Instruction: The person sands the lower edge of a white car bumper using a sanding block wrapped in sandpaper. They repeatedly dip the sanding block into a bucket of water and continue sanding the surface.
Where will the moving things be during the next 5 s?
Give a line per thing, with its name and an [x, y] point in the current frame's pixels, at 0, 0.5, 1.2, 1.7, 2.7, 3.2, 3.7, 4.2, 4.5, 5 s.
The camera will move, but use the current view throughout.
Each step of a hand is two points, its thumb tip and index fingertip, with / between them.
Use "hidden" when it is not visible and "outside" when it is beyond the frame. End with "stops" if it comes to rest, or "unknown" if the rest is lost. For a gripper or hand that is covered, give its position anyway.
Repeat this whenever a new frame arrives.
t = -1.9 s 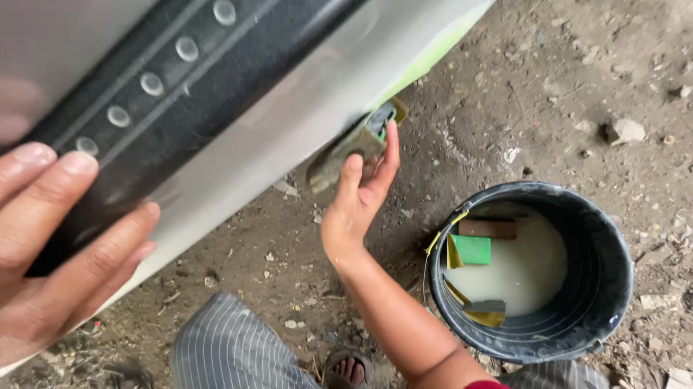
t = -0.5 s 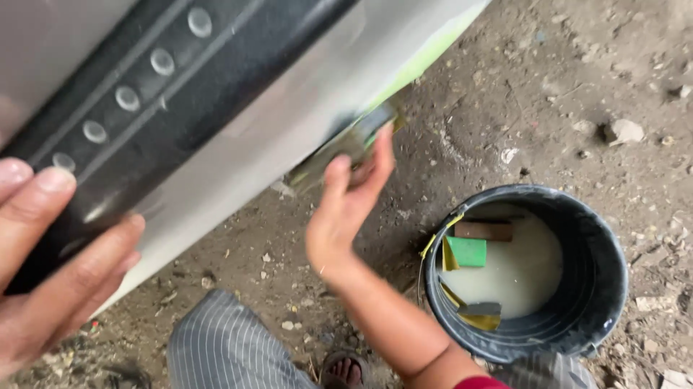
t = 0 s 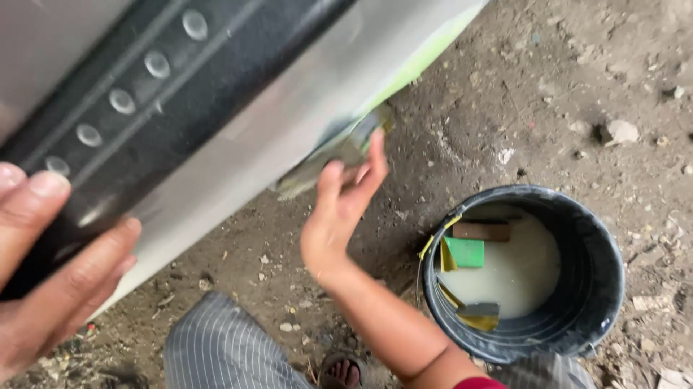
green sanding block wrapped in sandpaper: [341, 152] [355, 139] [399, 109] [390, 119] [412, 100] [384, 125] [364, 136] [395, 112] [402, 108] [375, 126]
left hand: [51, 197]/[108, 190] [74, 234]/[101, 196] [44, 219]/[88, 195] [96, 245]/[118, 203] [72, 253]/[115, 220] [58, 215]/[95, 193] [59, 245]/[104, 217] [50, 224]/[95, 206] [52, 233]/[101, 209] [94, 240]/[110, 206]
right hand: [327, 169]/[374, 133] [358, 146]/[405, 112] [409, 112]/[451, 86] [373, 132]/[418, 103] [395, 107]/[443, 80] [351, 136]/[397, 116] [344, 149]/[395, 116] [369, 131]/[415, 95] [384, 121]/[428, 88] [369, 138]/[410, 99]

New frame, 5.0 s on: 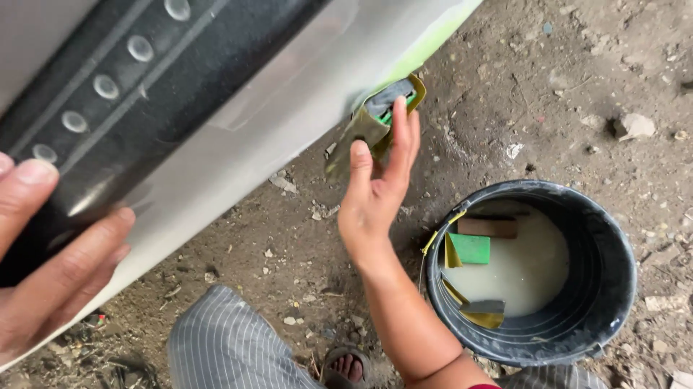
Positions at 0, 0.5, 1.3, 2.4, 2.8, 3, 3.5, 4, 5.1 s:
green sanding block wrapped in sandpaper: [376, 123] [405, 97] [339, 147] [356, 134] [369, 128] [336, 146] [341, 149] [385, 119] [471, 240]
left hand: [96, 236]/[111, 202] [78, 232]/[103, 200] [95, 228]/[117, 200] [94, 212]/[123, 200] [87, 205]/[118, 197] [101, 217]/[119, 199] [64, 204]/[102, 185] [86, 226]/[116, 197] [27, 242]/[36, 217]
right hand: [370, 136]/[411, 95] [369, 117]/[416, 92] [332, 160]/[371, 125] [333, 157]/[373, 123] [341, 147]/[383, 111] [325, 160]/[367, 122] [335, 157]/[378, 118] [366, 134]/[409, 98] [470, 239]/[490, 230]

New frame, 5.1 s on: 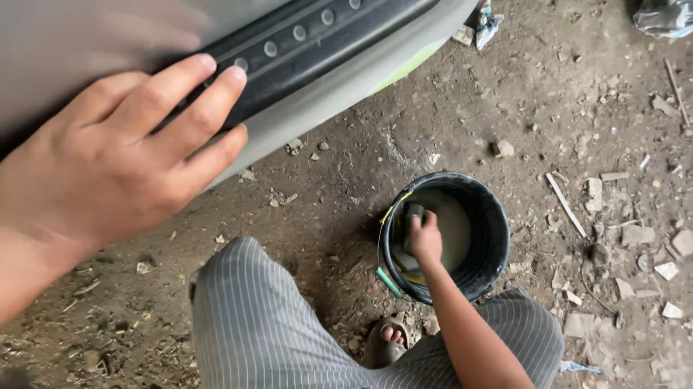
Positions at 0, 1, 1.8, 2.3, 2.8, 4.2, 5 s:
green sanding block wrapped in sandpaper: [413, 221] [370, 116] [343, 129] [342, 131] [339, 125] [356, 116] [348, 120]
left hand: [216, 126]/[231, 108] [137, 166]/[136, 148] [144, 205]/[161, 177] [52, 216]/[84, 196] [21, 222]/[59, 212] [98, 205]/[120, 169] [115, 168]/[126, 145]
right hand: [413, 220]/[426, 214] [355, 131]/[383, 108] [342, 140]/[369, 113] [342, 139]/[365, 114] [344, 136]/[357, 110] [365, 124]/[373, 106] [356, 128]/[362, 109]

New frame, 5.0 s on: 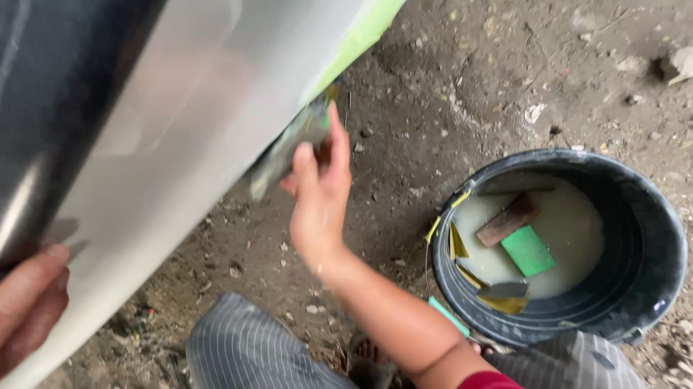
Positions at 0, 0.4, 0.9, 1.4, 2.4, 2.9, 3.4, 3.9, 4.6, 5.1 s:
green sanding block wrapped in sandpaper: [295, 143] [287, 151] [298, 136] [307, 132] [306, 122] [309, 124] [338, 96] [326, 107] [312, 122] [357, 86]
left hand: [56, 268]/[79, 233] [79, 293]/[97, 247] [73, 294]/[96, 251] [85, 285]/[92, 243] [74, 286]/[87, 245] [63, 267]/[86, 223] [68, 277]/[90, 231] [78, 299]/[97, 255] [68, 277]/[92, 253] [71, 288]/[95, 242]
right hand: [298, 157]/[325, 112] [288, 161]/[329, 112] [291, 155]/[334, 109] [306, 150]/[347, 103] [303, 139]/[351, 92] [301, 143]/[349, 98] [315, 124]/[368, 80] [309, 132]/[357, 89] [299, 137]/[354, 95] [327, 110]/[383, 65]

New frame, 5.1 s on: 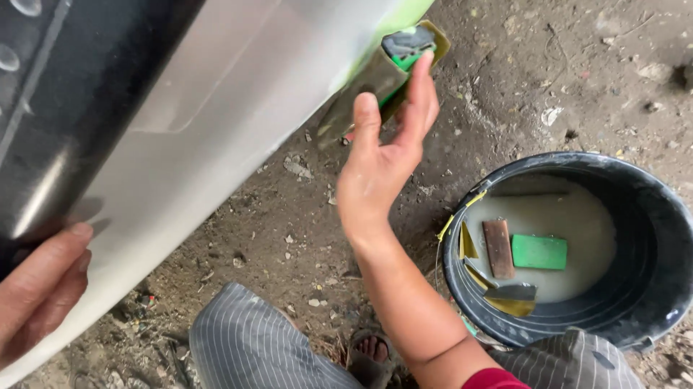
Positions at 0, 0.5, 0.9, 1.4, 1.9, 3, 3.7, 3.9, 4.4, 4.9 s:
green sanding block wrapped in sandpaper: [386, 79] [359, 102] [374, 86] [351, 106] [346, 118] outside outside outside [535, 218] [528, 228]
left hand: [82, 271]/[106, 225] [93, 286]/[116, 236] [103, 297]/[116, 261] [94, 291]/[111, 237] [84, 250]/[103, 221] [530, 228]/[526, 241] [271, 160]/[323, 118] [329, 111]/[391, 53] [287, 155]/[319, 118] [336, 121]/[377, 68]
right hand: [352, 102]/[414, 59] [338, 122]/[394, 76] [353, 106]/[413, 61] [342, 119]/[401, 73] [331, 132]/[383, 87] outside outside outside [533, 193]/[527, 189] [513, 203]/[512, 199]

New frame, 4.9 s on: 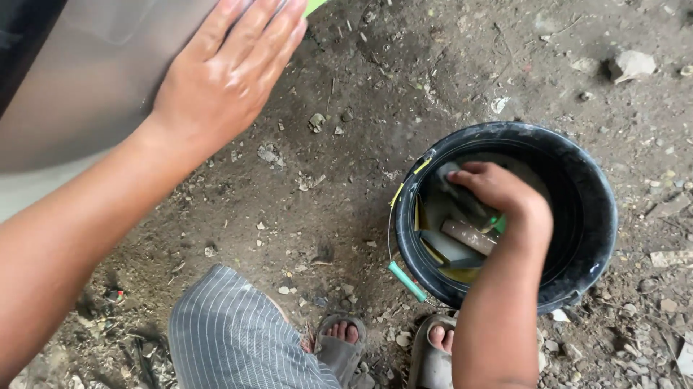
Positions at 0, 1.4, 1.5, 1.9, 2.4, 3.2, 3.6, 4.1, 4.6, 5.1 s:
green sanding block wrapped in sandpaper: [471, 200] [335, 38] [304, 63] [330, 19] [324, 32] [333, 31] outside [358, 5] [335, 20] [346, 16]
left hand: [273, 66]/[303, 14] outside/[51, 196] outside/[63, 192] [18, 226]/[71, 192] [3, 213]/[66, 194] [19, 215]/[70, 202] [21, 215]/[68, 203] [31, 229]/[70, 204] [19, 213]/[61, 201] [26, 226]/[72, 208]
right hand: [456, 175]/[458, 176] [304, 55]/[340, 10] [283, 79]/[315, 32] [316, 57]/outside [325, 62]/outside [338, 54]/outside [356, 24]/outside [337, 41]/outside [306, 47]/[352, 10] [318, 42]/[364, 3]

